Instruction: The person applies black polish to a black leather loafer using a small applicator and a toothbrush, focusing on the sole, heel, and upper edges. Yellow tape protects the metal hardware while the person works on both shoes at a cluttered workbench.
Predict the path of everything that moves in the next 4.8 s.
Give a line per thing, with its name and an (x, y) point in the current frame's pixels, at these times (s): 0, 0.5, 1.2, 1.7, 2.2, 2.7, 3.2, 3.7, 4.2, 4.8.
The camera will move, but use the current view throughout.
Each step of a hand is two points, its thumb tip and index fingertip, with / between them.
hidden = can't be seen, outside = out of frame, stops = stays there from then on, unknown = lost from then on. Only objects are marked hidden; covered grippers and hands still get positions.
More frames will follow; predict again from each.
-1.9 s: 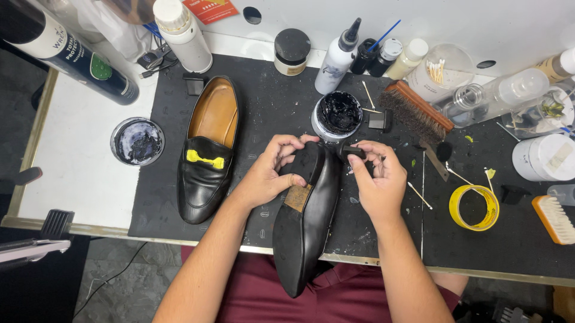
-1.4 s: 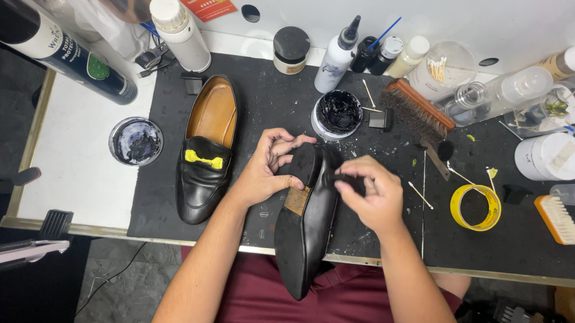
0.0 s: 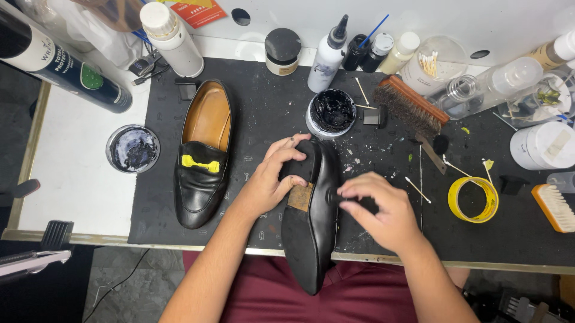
black leather loafer with yellow-taped buckle: (311, 213) (317, 217) (311, 201) (311, 193) (316, 197) (308, 195) (307, 190) (306, 190) (307, 193) (304, 189)
small black polish applicator: (344, 197) (347, 147) (349, 253) (352, 263) (357, 250) (354, 244) (357, 248) (343, 244) (362, 251) (356, 130)
left hand: (307, 184)/(300, 156) (306, 189)/(296, 147) (295, 173)/(280, 145) (291, 166)/(274, 141) (290, 177)/(281, 125) (280, 172)/(274, 131) (278, 169)/(261, 123) (277, 166)/(257, 118) (276, 168)/(263, 118) (273, 163)/(256, 109)
right hand: (346, 207)/(349, 197) (353, 154)/(356, 137) (353, 256)/(351, 246) (365, 266)/(361, 266) (373, 255)/(366, 251) (368, 245)/(364, 243) (370, 256)/(370, 252) (362, 255)/(354, 253) (379, 258)/(375, 252) (359, 137)/(365, 121)

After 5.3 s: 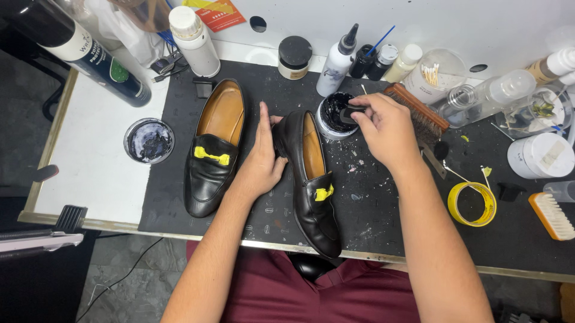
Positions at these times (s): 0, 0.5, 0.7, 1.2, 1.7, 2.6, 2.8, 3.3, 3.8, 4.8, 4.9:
black leather loafer with yellow-taped buckle: (312, 182) (316, 179) (317, 180) (316, 181) (316, 180) (323, 178) stops
small black polish applicator: (351, 113) (346, 233) (350, 238) (346, 238) (338, 236) (376, 235) (355, 225) (355, 218) (379, 236) (373, 239) (380, 242)
left hand: (287, 157)/(259, 103) (291, 160)/(263, 103) (292, 159)/(265, 104) (290, 160)/(265, 105) (291, 161)/(265, 106) (297, 159)/(286, 118) (296, 158)/(287, 117) (298, 159)/(287, 118) (296, 159)/(288, 118) (300, 158)/(287, 113) (301, 159)/(287, 113)
right hand: (356, 117)/(356, 100) (359, 237)/(355, 235) (368, 243)/(361, 241) (363, 246)/(356, 242) (357, 246)/(345, 242) (391, 240)/(385, 238) (371, 235)/(369, 231) (370, 221)/(368, 219) (390, 237)/(388, 236) (393, 250)/(379, 244) (400, 250)/(385, 245)

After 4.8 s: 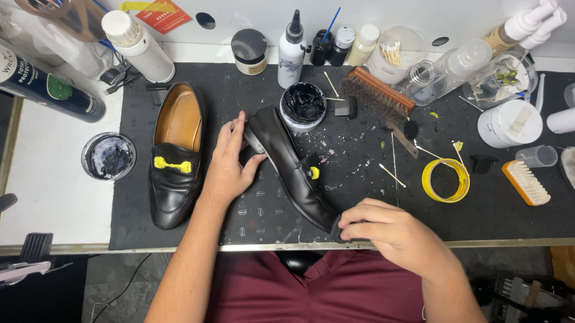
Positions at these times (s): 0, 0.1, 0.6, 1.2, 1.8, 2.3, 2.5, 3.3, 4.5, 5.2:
black leather loafer with yellow-taped buckle: (290, 170) (291, 171) (291, 172) (290, 178) (282, 180) (292, 194) (289, 195) (269, 200) (271, 204) (274, 203)
small black polish applicator: (340, 229) (347, 231) (351, 232) (343, 236) (351, 228) (363, 212) (364, 196) (300, 101) (283, 198) (306, 141)
left hand: (263, 155)/(242, 110) (265, 155)/(242, 110) (264, 155)/(242, 111) (260, 159)/(239, 112) (264, 147)/(221, 104) (271, 173)/(244, 107) (247, 183)/(222, 136) (296, 244)/(273, 169) (302, 257)/(265, 207) (304, 248)/(254, 192)
right hand: (361, 237)/(346, 233) (368, 237)/(351, 234) (371, 238)/(357, 236) (360, 235)/(351, 234) (357, 237)/(361, 228) (367, 220)/(372, 206) (369, 201)/(375, 187) (301, 108)/(296, 94) (289, 202)/(279, 188) (324, 147)/(310, 141)

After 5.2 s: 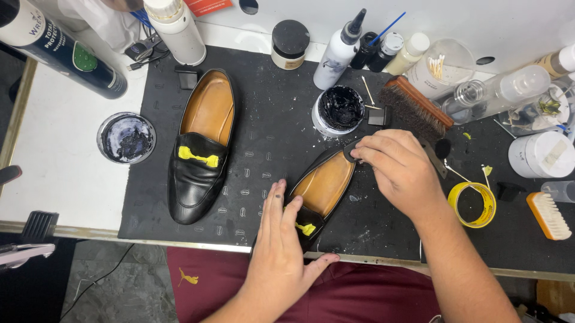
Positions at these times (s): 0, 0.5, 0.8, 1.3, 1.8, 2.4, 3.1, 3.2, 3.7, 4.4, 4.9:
black leather loafer with yellow-taped buckle: (308, 209) (307, 208) (308, 210) (321, 230) (311, 193) stops
small black polish applicator: (353, 151) (345, 151) (344, 135) (343, 111) (362, 191) (352, 209) (344, 196) (340, 198) (384, 199) (342, 195) (345, 197)
left hand: (337, 260)/(296, 198) (329, 250)/(299, 195) (331, 258)/(296, 191) (354, 260)/(318, 204) (325, 204)/(321, 154) (323, 198)/(319, 159) (322, 196)/(319, 162) (322, 195)/(319, 162) (322, 192)/(318, 160) stops
right hand: (371, 159)/(359, 152) (356, 159)/(348, 151) (356, 160)/(354, 151) (345, 112)/(343, 99) (370, 197)/(366, 178) (358, 214)/(354, 201) (351, 204)/(345, 194) (349, 209)/(341, 197) (398, 204)/(398, 188) (357, 205)/(345, 195) (355, 223)/(336, 206)

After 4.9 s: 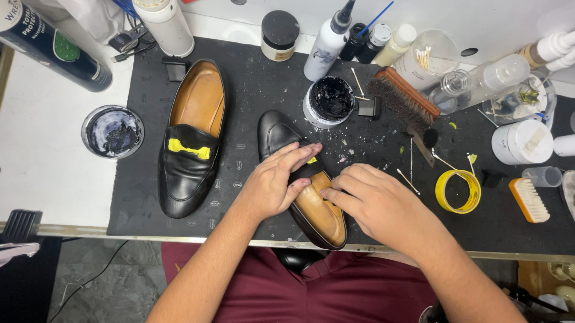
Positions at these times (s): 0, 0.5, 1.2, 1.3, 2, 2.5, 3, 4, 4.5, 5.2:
black leather loafer with yellow-taped buckle: (303, 179) (303, 179) (303, 178) (304, 178) (308, 178) (307, 178) (309, 177) (311, 198) (309, 200) (300, 203)
small black polish applicator: (336, 184) (340, 186) (340, 178) (338, 189) (355, 231) (359, 237) (359, 242) (382, 206) (381, 206) (345, 92)
left hand: (311, 179)/(307, 148) (311, 179)/(307, 149) (310, 178)/(306, 148) (310, 179)/(307, 149) (311, 175)/(309, 149) (311, 175)/(307, 149) (310, 173)/(307, 146) (329, 216)/(287, 172) (322, 200)/(290, 148) (317, 202)/(280, 161)
right hand: (347, 209)/(327, 193) (347, 190)/(340, 174) (347, 190)/(345, 177) (350, 200)/(345, 186) (364, 240)/(357, 223) (365, 246)/(370, 234) (362, 248)/(373, 244) (385, 211)/(392, 199) (386, 209)/(392, 196) (346, 96)/(342, 81)

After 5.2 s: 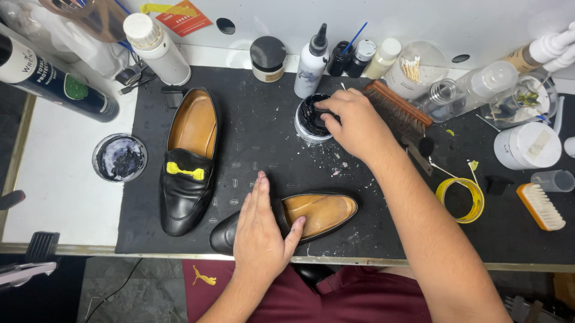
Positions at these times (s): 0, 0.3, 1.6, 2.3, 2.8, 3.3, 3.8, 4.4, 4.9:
black leather loafer with yellow-taped buckle: (283, 222) (283, 220) (286, 221) (286, 221) (290, 221) (289, 221) (289, 209) (289, 209) (289, 203)
small black polish applicator: (322, 109) (376, 157) (363, 208) (361, 194) (367, 203) (368, 209) (394, 206) (367, 200) (349, 214)
left hand: (301, 219)/(260, 181) (298, 216)/(259, 179) (295, 215)/(258, 178) (298, 214)/(257, 177) (294, 214)/(263, 177) (293, 208)/(259, 171) (291, 187)/(257, 148) (296, 185)/(262, 148) (300, 172)/(262, 143)
right hand: (323, 113)/(317, 100) (382, 161)/(383, 143) (367, 212)/(371, 199) (367, 196)/(364, 184) (373, 205)/(372, 194) (375, 213)/(376, 202) (401, 213)/(405, 199) (378, 205)/(382, 196) (347, 216)/(358, 208)

